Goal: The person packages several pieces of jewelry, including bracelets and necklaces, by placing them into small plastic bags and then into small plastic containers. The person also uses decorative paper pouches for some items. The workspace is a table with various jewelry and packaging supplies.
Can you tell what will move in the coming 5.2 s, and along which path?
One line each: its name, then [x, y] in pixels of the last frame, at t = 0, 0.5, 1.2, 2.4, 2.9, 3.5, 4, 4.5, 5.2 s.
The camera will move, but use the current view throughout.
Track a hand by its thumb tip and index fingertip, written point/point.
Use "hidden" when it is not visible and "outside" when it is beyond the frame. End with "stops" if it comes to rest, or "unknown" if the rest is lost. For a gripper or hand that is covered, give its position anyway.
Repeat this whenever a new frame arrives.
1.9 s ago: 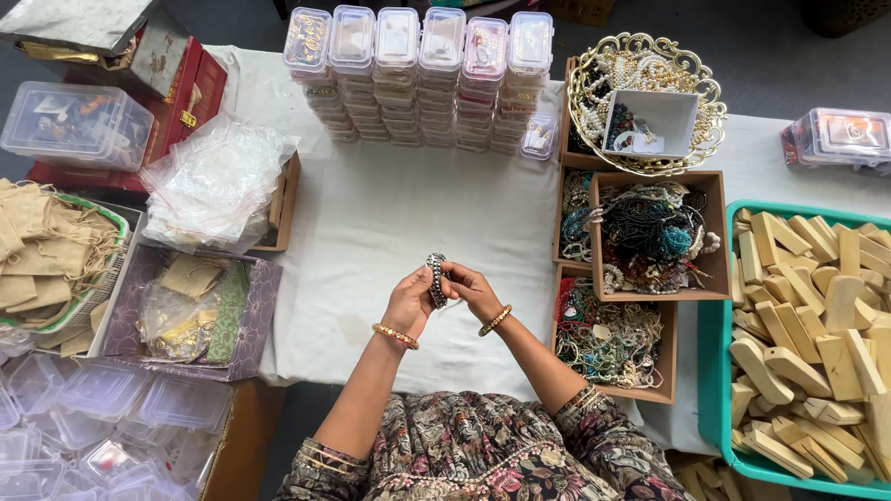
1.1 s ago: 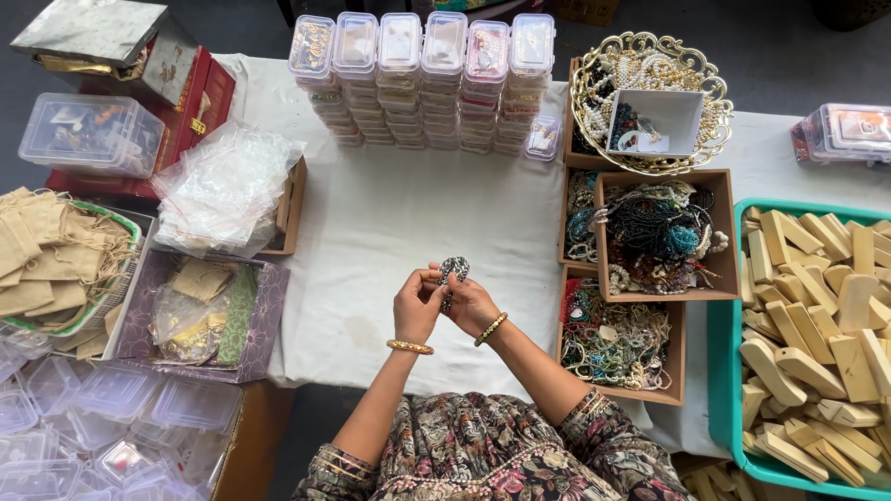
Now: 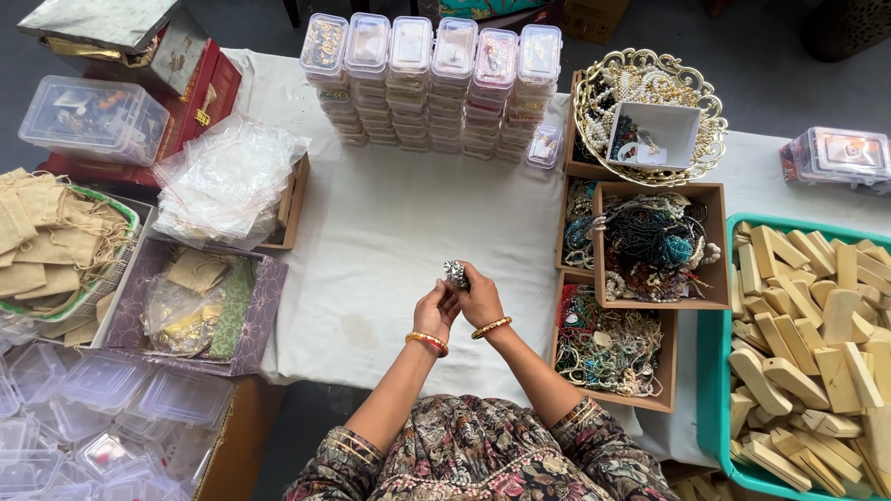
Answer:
black and silver beaded necklace: [455, 274] [453, 285] [455, 290] [448, 283] [444, 283] [447, 291] [456, 302] [457, 298] [494, 278]
small clear plastic bag: hidden hidden hidden hidden hidden hidden [250, 239] [266, 257] [415, 256]
left hand: [437, 279]/[452, 281] [433, 275]/[444, 278] [442, 273]/[442, 269] [256, 238]/[252, 227] [248, 240]/[250, 229] [262, 235]/[242, 239] [251, 234]/[245, 246] [246, 257]/[251, 264] [415, 257]/[408, 254]
right hand: [451, 283]/[453, 263] [446, 300]/[446, 268] [467, 277]/[447, 269] [453, 275]/[444, 265] [448, 275]/[441, 266] [451, 285]/[443, 274] [460, 296]/[453, 284] [461, 291]/[456, 280] [502, 272]/[496, 261]

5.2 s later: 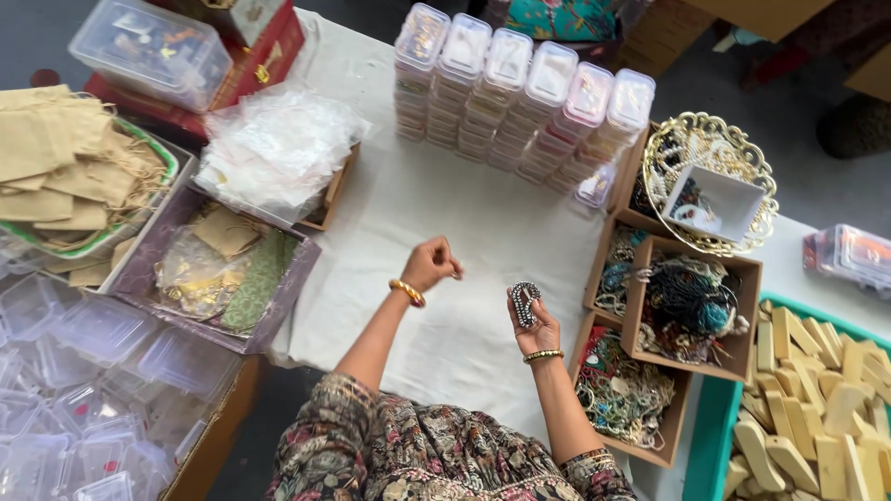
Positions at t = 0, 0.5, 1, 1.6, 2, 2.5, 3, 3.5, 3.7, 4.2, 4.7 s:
black and silver beaded necklace: [523, 303] [522, 317] [524, 316] [501, 309] [492, 302] [495, 289] [490, 281] [475, 267] [473, 267] [465, 261] [461, 264]
small clear plastic bag: [452, 264] [457, 295] [467, 254] [473, 256] [470, 248] [478, 248] [474, 254] [469, 258] [467, 261] [462, 261] [458, 263]
left hand: [452, 265]/[446, 262] [480, 307]/[477, 281] [477, 305]/[478, 284] [473, 285]/[473, 284] [477, 279]/[477, 278] [479, 281]/[478, 274] [477, 287]/[476, 278] [457, 283]/[459, 262] [451, 283]/[450, 258] [448, 287]/[450, 259] [461, 308]/[468, 295]
right hand: [534, 299]/[528, 287] [532, 312]/[527, 302] [536, 310]/[530, 301] [512, 302]/[503, 294] [500, 295]/[492, 287] [502, 288]/[501, 278] [491, 292]/[494, 271] [486, 283]/[486, 264] [493, 283]/[491, 268] [488, 285]/[487, 266] [495, 282]/[500, 266]

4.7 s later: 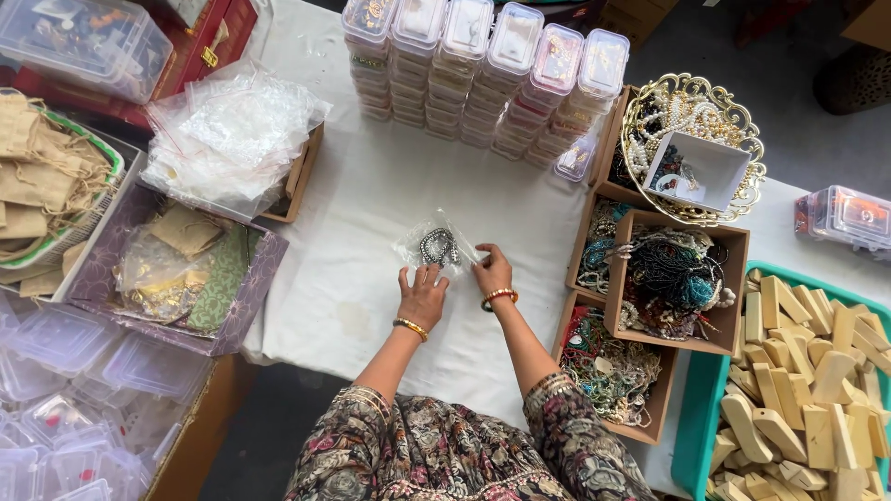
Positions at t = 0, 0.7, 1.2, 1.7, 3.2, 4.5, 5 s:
black and silver beaded necklace: [439, 248] [451, 263] [456, 266] [457, 269] [452, 269] [493, 304] [490, 307]
small clear plastic bag: [436, 246] [450, 263] [453, 263] [456, 268] [449, 272] [493, 307] [490, 307]
left hand: [439, 293]/[447, 279] [429, 290]/[432, 289] [440, 285]/[435, 278] [441, 287]/[437, 284] [446, 273]/[439, 280] [499, 329]/[512, 296] [477, 319]/[494, 285]
right hand: [475, 264]/[479, 247] [478, 284]/[475, 282] [474, 283]/[481, 280] [480, 286]/[486, 285] [455, 286]/[452, 271] [500, 304]/[493, 297] [490, 316]/[488, 297]

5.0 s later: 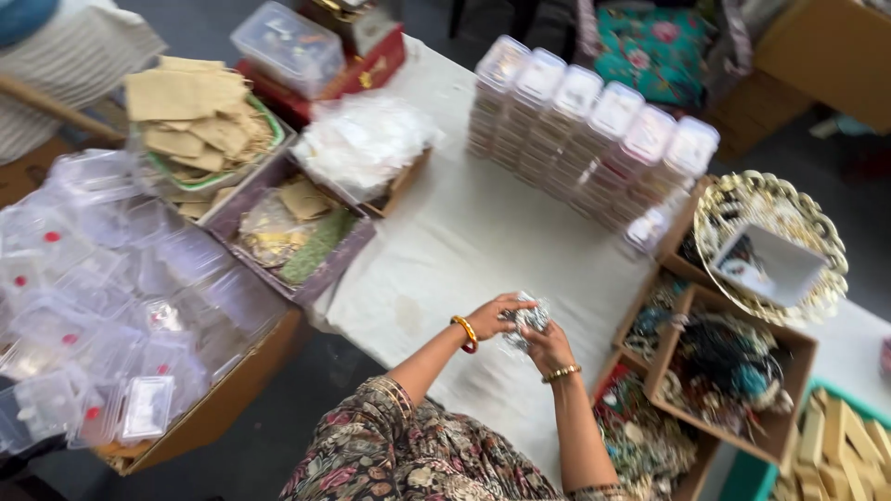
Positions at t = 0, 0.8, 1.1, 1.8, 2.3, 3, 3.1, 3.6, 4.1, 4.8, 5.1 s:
black and silver beaded necklace: [526, 321] [522, 287] [509, 275] [517, 279] [553, 306] [552, 305] [553, 311] [565, 326] [559, 316] [530, 304] [553, 314]
small clear plastic bag: [526, 321] [521, 294] [509, 280] [514, 285] [548, 312] [548, 311] [549, 316] [561, 332] [554, 322] [527, 309] [550, 319]
gold patterned pouch: [276, 241] [276, 241] [280, 200] [302, 160] [486, 264] [496, 255] [490, 267] [498, 279] [368, 143] [436, 226] [511, 233]
left hand: [510, 331]/[535, 303] [278, 229]/[279, 233] [273, 228]/[277, 202] [290, 183]/[298, 157] [473, 280]/[482, 269] [481, 284]/[493, 280] [462, 303]/[471, 304] [491, 248]/[501, 238] [302, 161]/[294, 164] [451, 260]/[450, 254] [496, 211]/[494, 208]
right hand: [524, 328]/[526, 311] [518, 293]/[525, 278] [505, 279]/[510, 266] [510, 283]/[516, 271] [543, 310]/[553, 301] [542, 309]/[551, 295] [544, 316]/[554, 302] [556, 329]/[566, 317] [550, 318]/[558, 309] [525, 306]/[533, 297] [546, 317]/[557, 307]

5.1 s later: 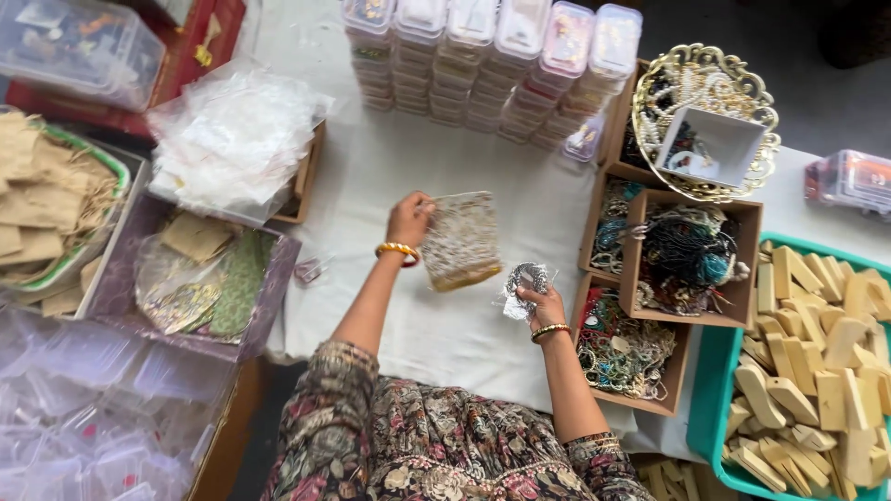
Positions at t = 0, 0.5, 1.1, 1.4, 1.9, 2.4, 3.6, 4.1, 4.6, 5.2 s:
black and silver beaded necklace: [526, 284] [516, 296] [459, 279] [457, 276] [462, 269] [482, 260] hidden hidden hidden hidden
small clear plastic bag: [525, 289] [514, 302] [457, 286] [456, 283] [461, 275] [481, 263] hidden hidden hidden hidden
gold patterned pouch: [461, 241] [444, 222] [448, 220] [437, 221] [449, 217] [448, 215] [445, 219] [457, 226] stops
tiny clear packet with pinkish jewelry: [308, 270] [308, 270] [308, 270] [308, 270] [308, 270] [308, 270] hidden [471, 330] [658, 365] [680, 381]
left hand: [433, 206]/[429, 202] [441, 277]/[461, 255] [450, 254]/[453, 251] [448, 256]/[458, 252] [444, 259]/[462, 251] [448, 261]/[462, 249] [326, 278]/[328, 263] [460, 320]/[466, 313] [472, 302]/[476, 291] [440, 278]/[458, 261]
right hand: [520, 290]/[527, 275] [511, 300]/[516, 287] [456, 280]/[455, 269] [454, 275]/[454, 262] [460, 262]/[463, 251] [474, 261]/[497, 251] [474, 255]/[484, 239] [463, 334]/[471, 300] [668, 361]/[676, 338] [504, 271]/[480, 241]

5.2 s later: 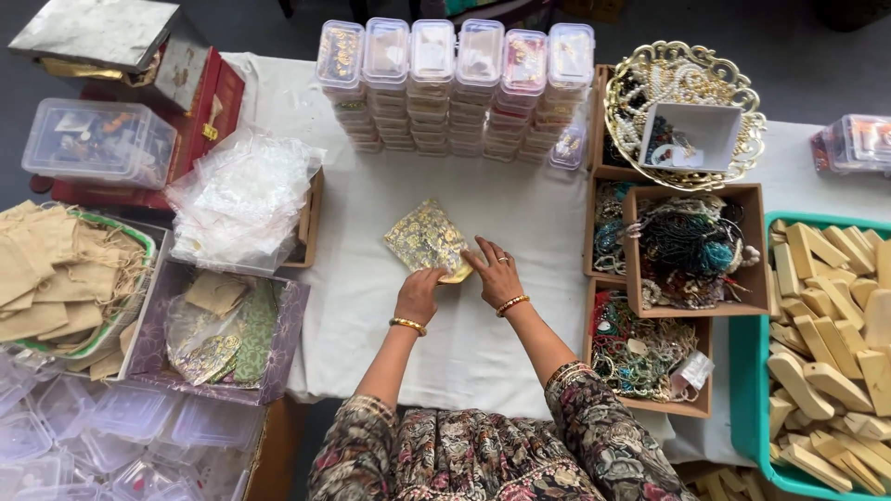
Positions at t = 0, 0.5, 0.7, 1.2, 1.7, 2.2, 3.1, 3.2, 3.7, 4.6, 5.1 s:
gold patterned pouch: [429, 242] [413, 259] [407, 244] [417, 283] [413, 278] [423, 281] [429, 294] stops
left hand: [429, 292]/[444, 272] [398, 302]/[412, 284] [393, 275]/[392, 270] [407, 329]/[412, 318] [418, 317]/[409, 295] [409, 284]/[405, 290] [430, 315]/[410, 305] [438, 315]/[410, 297] [430, 319]/[437, 312] [434, 295]/[419, 292] [430, 316]/[395, 304]
right hand: [492, 277]/[462, 250] [452, 282]/[447, 281] [448, 259]/[443, 251] [457, 308]/[455, 304] [448, 295]/[442, 289] [445, 274]/[455, 284] [437, 321]/[429, 302] [441, 310]/[435, 301] [454, 316]/[456, 308] [446, 293]/[454, 264] [448, 296]/[453, 280]

